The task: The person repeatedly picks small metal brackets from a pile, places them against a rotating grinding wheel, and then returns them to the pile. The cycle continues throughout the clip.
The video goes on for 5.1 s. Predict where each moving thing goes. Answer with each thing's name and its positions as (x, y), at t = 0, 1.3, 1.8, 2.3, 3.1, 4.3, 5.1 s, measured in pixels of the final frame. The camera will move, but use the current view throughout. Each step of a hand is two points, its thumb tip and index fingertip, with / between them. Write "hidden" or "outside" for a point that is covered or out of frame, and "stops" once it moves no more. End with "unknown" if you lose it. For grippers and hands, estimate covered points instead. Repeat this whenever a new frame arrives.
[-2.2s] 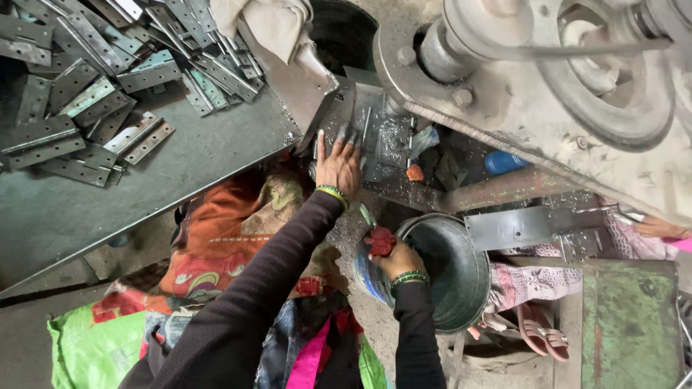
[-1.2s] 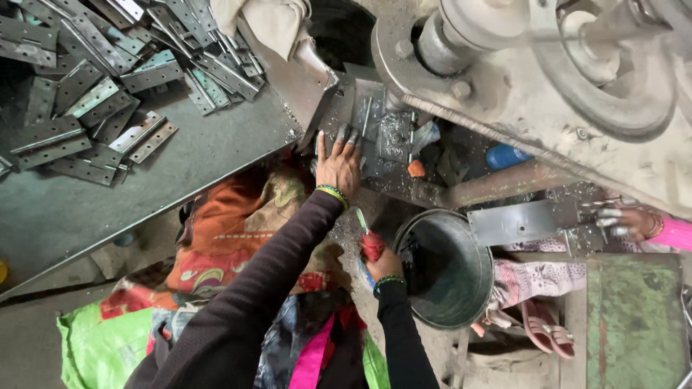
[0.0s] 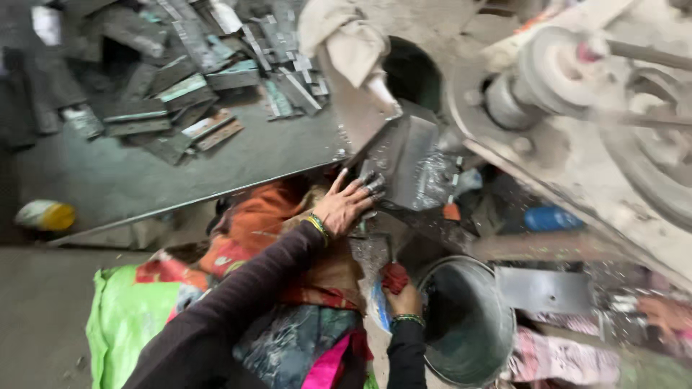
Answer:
steel hinge with holes: (213, 130) (278, 148) (406, 187) (408, 179) (412, 170) (415, 160) (414, 154)
left hand: (362, 211)/(379, 194) (273, 154)/(263, 150) (402, 205)/(398, 183) (400, 192)/(399, 178) (399, 185)/(405, 173) (399, 183)/(405, 165) (400, 176)/(407, 159)
right hand: (381, 286)/(396, 274) (381, 283)/(399, 272) (383, 287)/(396, 276) (397, 293)/(415, 280) (390, 289)/(402, 278) (388, 287)/(401, 273) (383, 289)/(388, 270)

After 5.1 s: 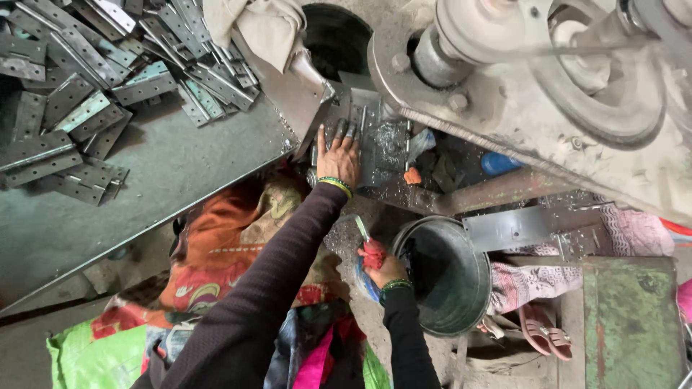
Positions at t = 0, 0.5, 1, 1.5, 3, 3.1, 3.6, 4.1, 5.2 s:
steel hinge with holes: (360, 125) (362, 119) (361, 178) (362, 150) (360, 150) (361, 151) (360, 148) (360, 150) (360, 140)
left hand: (352, 151)/(355, 131) (353, 141)/(358, 128) (344, 200)/(351, 174) (363, 168)/(358, 147) (351, 171)/(352, 155) (352, 173)/(353, 157) (353, 172)/(354, 152) (349, 177)/(354, 155) (352, 163)/(356, 146)
right hand: (362, 265)/(362, 245) (359, 261)/(368, 253) (369, 260)/(382, 247) (364, 257)/(374, 235) (360, 262)/(373, 251) (363, 264)/(373, 249) (360, 265)/(370, 252) (369, 264)/(378, 248) (374, 263)/(383, 247)

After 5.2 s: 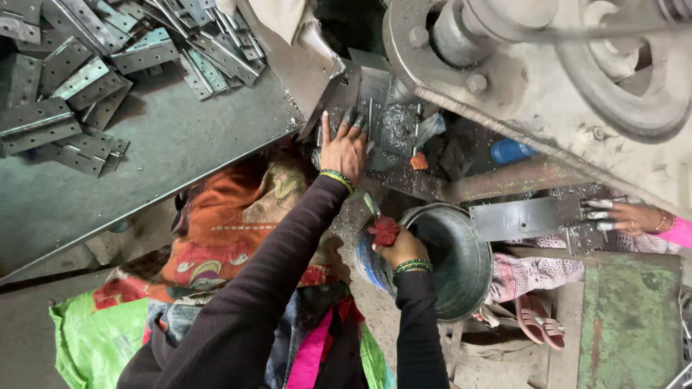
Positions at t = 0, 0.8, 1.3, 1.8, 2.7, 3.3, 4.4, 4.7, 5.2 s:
crank handle with red cloth grip: (385, 231) (374, 240) (376, 237) (385, 231) (372, 235) stops
steel hinge with holes: (369, 121) (371, 119) (372, 108) (373, 100) hidden hidden hidden hidden hidden
steel hinge with holes: hidden hidden hidden hidden hidden hidden (181, 154) (234, 143) (363, 149)
left hand: (359, 145)/(364, 127) (359, 156)/(361, 137) (362, 139)/(363, 120) (367, 137)/(366, 120) (303, 173)/(311, 153) (69, 149)/(47, 107) (161, 160)/(164, 134) (212, 153)/(220, 128) (355, 182)/(362, 157)
right hand: (377, 248)/(386, 232) (362, 245)/(372, 235) (368, 247)/(376, 229) (374, 249)/(378, 230) (368, 243)/(375, 228) (371, 239)/(380, 226) (363, 243)/(375, 230) stops

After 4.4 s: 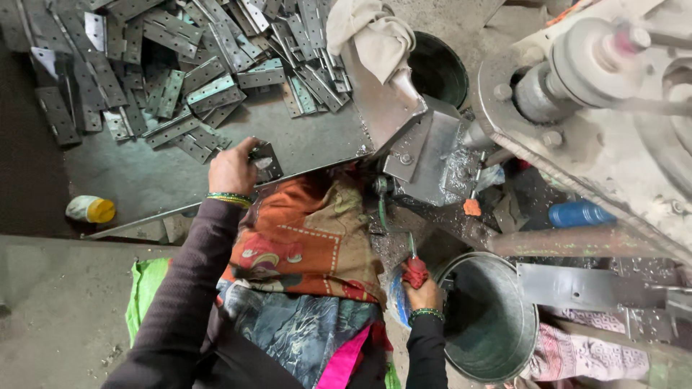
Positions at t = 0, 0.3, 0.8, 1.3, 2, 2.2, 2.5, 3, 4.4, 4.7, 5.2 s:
crank handle with red cloth grip: (415, 272) (414, 275) (416, 276) (431, 268) (428, 279) (428, 279) (428, 279) (428, 279) hidden hidden (433, 268)
steel hinge with holes: (264, 162) (314, 160) (421, 187) (429, 183) (424, 190) (421, 194) (469, 224) (597, 210) (428, 199) (428, 194) (427, 190)
left hand: (249, 165)/(257, 143) (296, 166)/(308, 146) (408, 217)/(420, 194) (420, 205)/(419, 178) (371, 206)/(372, 188) (329, 204)/(339, 189) (347, 212)/(355, 198) (337, 209)/(349, 193) (338, 206)/(349, 189) (343, 213)/(350, 198) (430, 206)/(421, 184)
right hand: (402, 279)/(416, 269) (400, 283)/(415, 273) (398, 280)/(414, 269) (414, 286)/(436, 274) (427, 206)/(424, 210) (420, 210)/(410, 217) (474, 253)/(467, 251) (582, 236)/(566, 232) (428, 216)/(419, 220) (429, 227)/(423, 229) (419, 280)/(438, 280)

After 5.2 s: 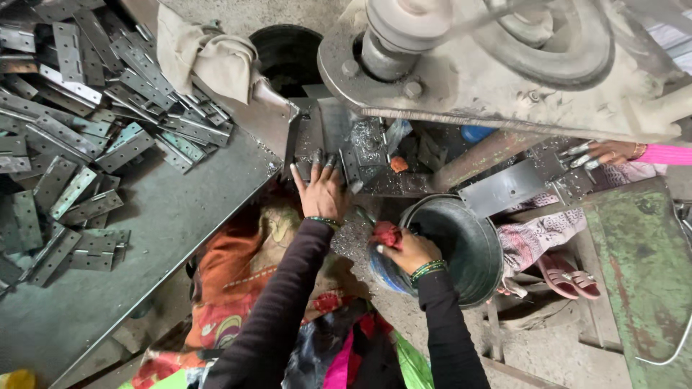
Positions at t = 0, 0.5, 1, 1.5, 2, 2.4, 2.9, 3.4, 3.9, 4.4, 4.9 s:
crank handle with red cloth grip: (386, 234) (378, 250) (374, 252) (373, 253) (378, 251) (381, 246) (375, 253) (376, 242) (373, 243) (380, 239) (376, 251)
steel hinge with holes: (347, 168) (338, 166) (337, 154) (337, 143) (333, 134) (332, 132) (330, 127) (344, 182) (341, 164) (335, 164) (337, 168)
left hand: (355, 183)/(337, 167) (350, 185)/(334, 159) (334, 178)/(333, 156) (340, 163)/(331, 144) (326, 155)/(329, 133) (325, 151)/(330, 131) (339, 152)/(329, 127) (327, 195)/(332, 181) (352, 176)/(342, 156) (324, 174)/(329, 160) (341, 186)/(331, 160)
right hand: (381, 251)/(398, 240) (363, 264)/(367, 252) (367, 255)/(372, 250) (372, 262)/(372, 249) (375, 266)/(378, 254) (378, 265)/(371, 251) (369, 265)/(370, 254) (370, 257)/(378, 244) (367, 260)/(365, 238) (377, 260)/(384, 239) (370, 263)/(371, 252)

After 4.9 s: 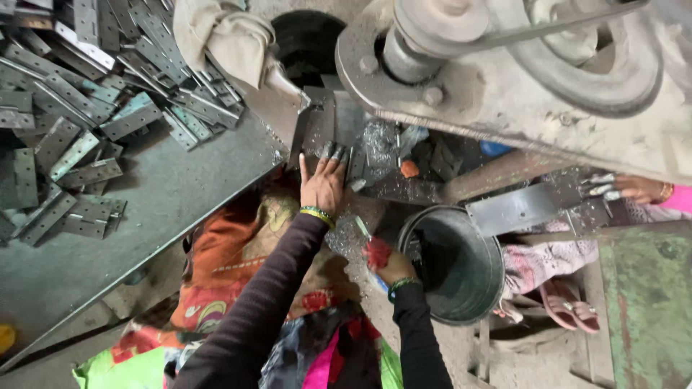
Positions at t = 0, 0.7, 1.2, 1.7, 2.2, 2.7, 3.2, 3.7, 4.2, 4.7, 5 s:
crank handle with red cloth grip: (377, 253) (383, 243) (374, 254) (378, 250) (380, 250) (385, 240) (386, 239) (379, 249) (374, 251) (375, 248) hidden
steel hinge with holes: (349, 164) (349, 148) (350, 148) (352, 140) (352, 139) (354, 138) (353, 132) (352, 124) (350, 116) hidden hidden
left hand: (350, 183)/(344, 155) (349, 174)/(343, 150) (343, 179)/(346, 158) (346, 170)/(346, 146) (347, 176)/(348, 153) (346, 175)/(349, 153) (345, 170)/(346, 146) (345, 167)/(346, 144) (349, 158)/(345, 144) (352, 157)/(349, 137) (239, 211)/(235, 186)
right hand: (369, 264)/(372, 253) (377, 263)/(382, 243) (369, 260)/(374, 248) (371, 258)/(376, 249) (374, 260)/(381, 243) (381, 259)/(390, 245) (380, 258)/(386, 242) (371, 258)/(377, 240) (370, 261)/(374, 251) (367, 256)/(376, 243) unknown

